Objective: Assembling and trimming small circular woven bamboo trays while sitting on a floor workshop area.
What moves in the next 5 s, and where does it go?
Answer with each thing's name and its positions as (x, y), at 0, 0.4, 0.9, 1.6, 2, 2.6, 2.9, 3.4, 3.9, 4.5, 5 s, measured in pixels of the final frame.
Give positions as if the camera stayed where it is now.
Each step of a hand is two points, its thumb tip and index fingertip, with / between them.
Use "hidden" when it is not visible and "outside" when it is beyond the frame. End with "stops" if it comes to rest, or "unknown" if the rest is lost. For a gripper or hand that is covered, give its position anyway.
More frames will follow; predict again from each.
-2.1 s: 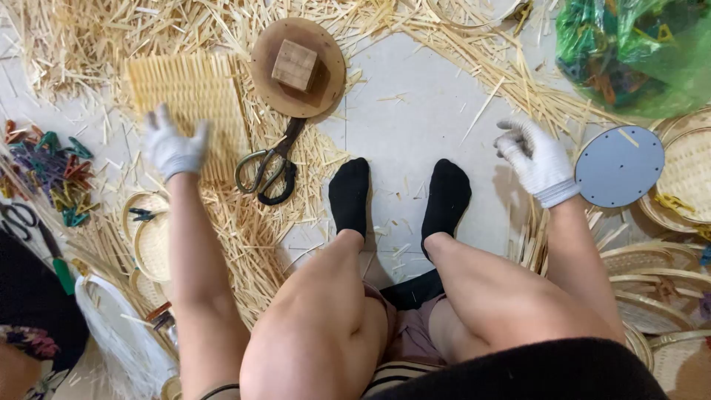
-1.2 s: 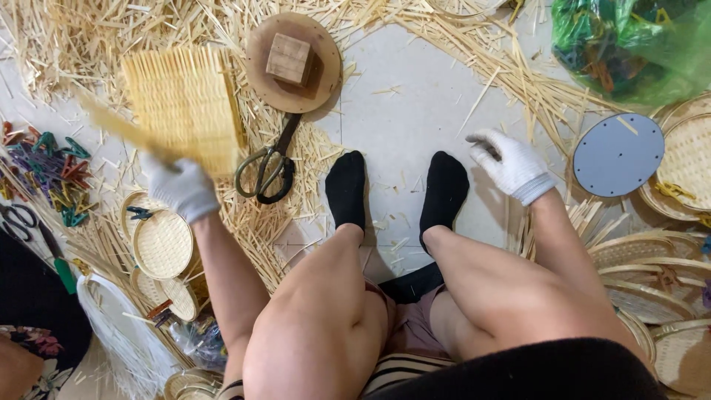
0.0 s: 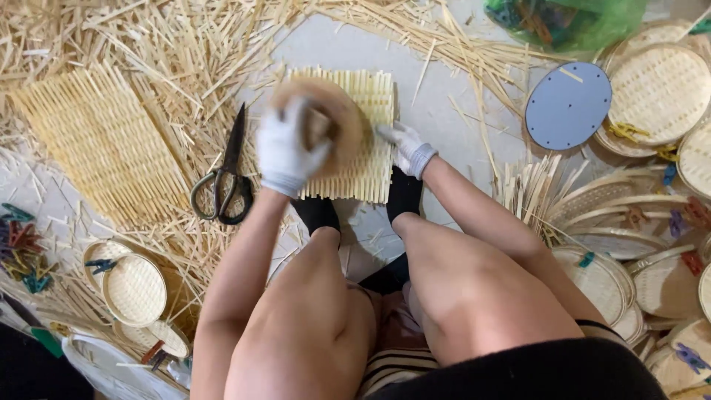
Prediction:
woven bamboo mat: (344, 136) (339, 136) (342, 135) (341, 135) (341, 132) (327, 82) (327, 121) (342, 113) (338, 112) (340, 118) (342, 116)
round wooden mold with block handle: (315, 126) (342, 140) (344, 137) (342, 135) (341, 134) (331, 114) hidden hidden hidden hidden hidden
left hand: (322, 136)/(305, 93) (354, 157)/(348, 114) (355, 155)/(351, 110) (355, 155)/(351, 109) (355, 153)/(346, 105) (231, 131)/(182, 106) (269, 122)/(272, 97) (324, 157)/(340, 129) (327, 178)/(341, 129) (320, 179)/(342, 137) (328, 118)/(309, 59)
right hand: (382, 128)/(386, 120) (384, 127)/(384, 121) (387, 125)/(384, 122) (387, 125)/(382, 119) (387, 119)/(373, 117) (369, 130)/(365, 114) (354, 138)/(330, 137) (396, 146)/(366, 127) (379, 171)/(363, 119) (367, 154)/(362, 118) (367, 131)/(360, 48)

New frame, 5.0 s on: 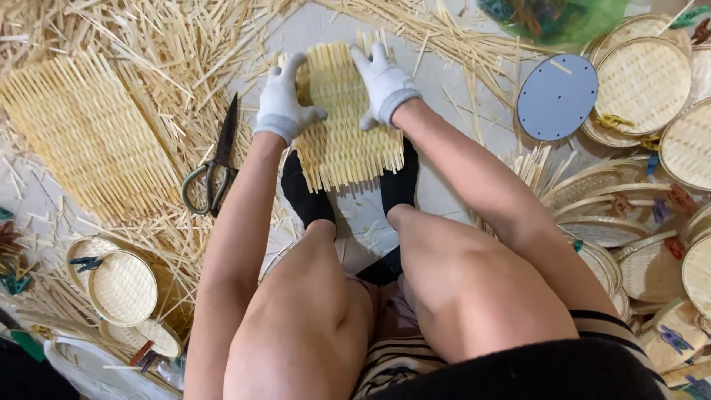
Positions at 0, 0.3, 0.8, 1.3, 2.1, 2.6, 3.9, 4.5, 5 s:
woven bamboo mat: (339, 116) (341, 112) (336, 105) (338, 96) (340, 105) (343, 124) (335, 125) (334, 112) (328, 114)
left hand: (325, 117)/(303, 57) (326, 117)/(307, 65) (307, 118)/(330, 93) (355, 160)/(351, 116) (360, 167)/(354, 127) (353, 175)/(357, 135) (311, 138)/(285, 133) (316, 138)/(327, 111) (313, 139)/(321, 111)
right hand: (365, 129)/(355, 45) (364, 128)/(353, 52) (359, 127)/(354, 80) (358, 170)/(363, 94) (360, 184)/(363, 111) (316, 92)/(319, 62) (367, 128)/(382, 115) (369, 57)/(376, 29) outside

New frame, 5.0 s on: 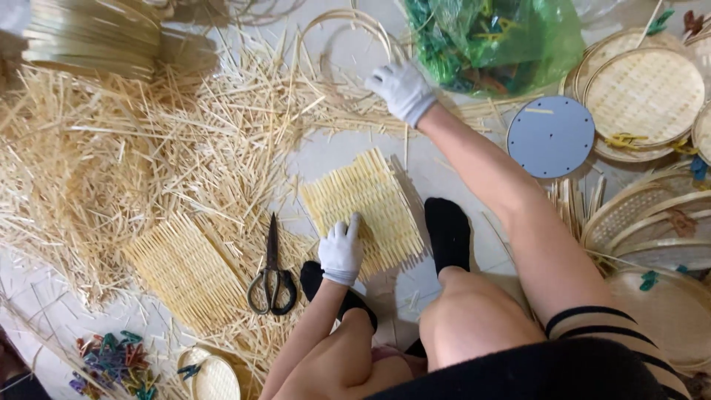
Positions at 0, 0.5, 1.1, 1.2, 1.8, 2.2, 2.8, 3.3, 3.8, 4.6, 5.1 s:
thin bamboo hoop: (347, 58) (303, 87) (279, 150) (256, 147) (169, 215) (327, 190) (356, 213) (361, 209) (364, 217) (365, 216) (370, 229)
thin bamboo hoop: (344, 53) (303, 80) (288, 104) (289, 108) (385, 70) (357, 83) hidden hidden hidden hidden hidden
left hand: (355, 237)/(357, 213) (303, 165)/(287, 146) (277, 160)/(276, 149) (278, 165)/(272, 154) (163, 198)/(182, 200) (298, 219)/(301, 214) (321, 224)/(313, 215) (326, 221)/(318, 211) (328, 224)/(318, 215) (331, 229)/(321, 205) (335, 242)/(328, 219)
right hand: (380, 88)/(370, 86) (353, 130)/(346, 127) (349, 141)/(338, 139) (348, 139)/(339, 139) (384, 84)/(378, 85) (367, 169)/(362, 157) (392, 189)/(387, 177) (396, 186)/(391, 170) (399, 193)/(397, 178) (401, 192)/(398, 180) (408, 208)/(406, 195)

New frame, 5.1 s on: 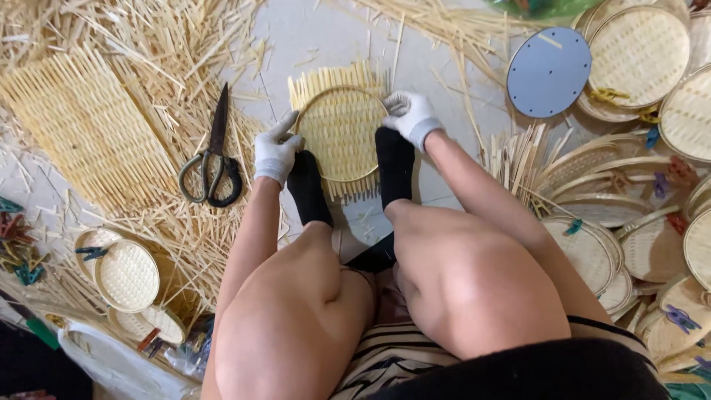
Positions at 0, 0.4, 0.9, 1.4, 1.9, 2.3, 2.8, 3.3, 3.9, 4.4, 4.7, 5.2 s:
woven bamboo mat: (340, 131) (340, 131) (348, 137) (347, 140) (345, 140) (346, 141) (345, 141) (351, 145) (347, 128) (351, 148) stops
thin bamboo hoop: (342, 133) (342, 140) (348, 135) (346, 137) (345, 137) (346, 136) (347, 138) (351, 145) (357, 132) (354, 155) stops
left hand: (300, 141)/(295, 114) (302, 142)/(296, 122) (322, 102)/(328, 91) (319, 105)/(325, 95) (315, 101)/(323, 96) (320, 100)/(325, 98) (302, 102)/(297, 89) (353, 185)/(356, 198) (313, 122)/(312, 127) (325, 120)/(311, 97) (320, 115)/(324, 109) (325, 112)/(325, 111)
right hand: (384, 122)/(384, 107) (384, 123)/(384, 110) (362, 98)/(357, 90) (343, 88)/(353, 68) (341, 84)/(350, 93) (342, 80)/(348, 95) (340, 84)/(349, 79) (294, 139)/(308, 137) (362, 70)/(368, 92) (349, 115)/(348, 104) (347, 106)/(338, 102) (334, 100)/(342, 104)

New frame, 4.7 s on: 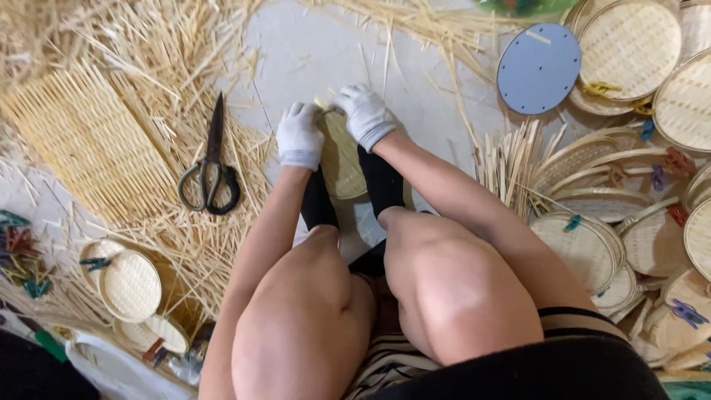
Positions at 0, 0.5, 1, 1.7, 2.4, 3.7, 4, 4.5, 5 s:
woven bamboo mat: (344, 153) (346, 156) (340, 153) (346, 158) (401, 190) (386, 165) (386, 165) (389, 175) (401, 176)
round wooden mold with block handle: hidden hidden hidden hidden hidden (368, 154) (366, 154) (376, 157) (396, 155)
thin bamboo hoop: (345, 154) (346, 156) (341, 154) (346, 159) (401, 193) (388, 173) (386, 173) (389, 181) (401, 181)
left hand: (315, 117)/(319, 111) (319, 114)/(320, 112) (304, 134)/(303, 121) (272, 134)/(269, 125) (171, 321)/(161, 299) (370, 174)/(374, 168) (370, 175)/(374, 171) (354, 184)/(354, 178) (389, 184)/(386, 164)
right hand: (343, 107)/(333, 103) (328, 101)/(337, 105) (323, 102)/(334, 109) (332, 105)/(339, 105) outside (386, 169)/(388, 159) (383, 172)/(388, 162) (395, 170)/(403, 156) (399, 172)/(398, 158)

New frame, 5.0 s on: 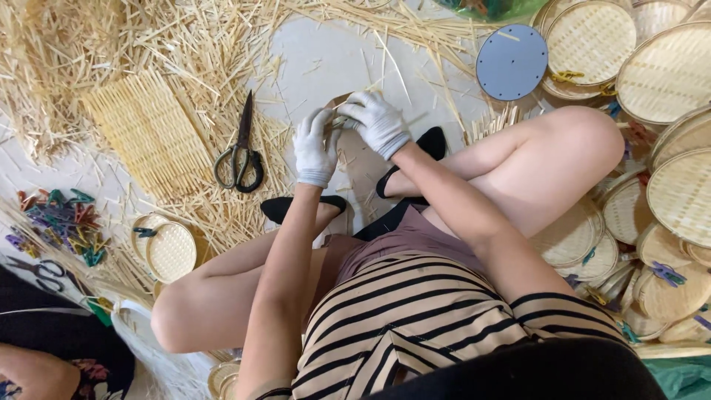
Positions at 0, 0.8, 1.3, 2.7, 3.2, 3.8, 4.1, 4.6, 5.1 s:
woven bamboo mat: (339, 116) (346, 116) (350, 119) (310, 34) (315, 30) (315, 64) (308, 71) stops
round wooden mold with block handle: (339, 103) (344, 104) (346, 103) (310, 34) (315, 31) (315, 64) (308, 69) stops
thin bamboo hoop: (339, 120) (347, 119) (350, 122) (310, 35) (315, 31) (315, 65) (309, 72) stops
left hand: (336, 131)/(329, 109) (335, 132)/(321, 100) (345, 136)/(336, 116) (238, 236)/(219, 220) (244, 231)/(225, 211) (245, 232)/(228, 210) (221, 181)/(201, 160) (257, 239)/(233, 235) (222, 155)/(214, 153)
right hand: (345, 121)/(340, 105) (362, 113)/(360, 101) (364, 121)/(359, 105) (294, 66)/(293, 9) (292, 53)/outside (298, 80)/(292, 68) (246, 121)/(235, 114) (344, 167)/(342, 155) (352, 157)/(348, 138)

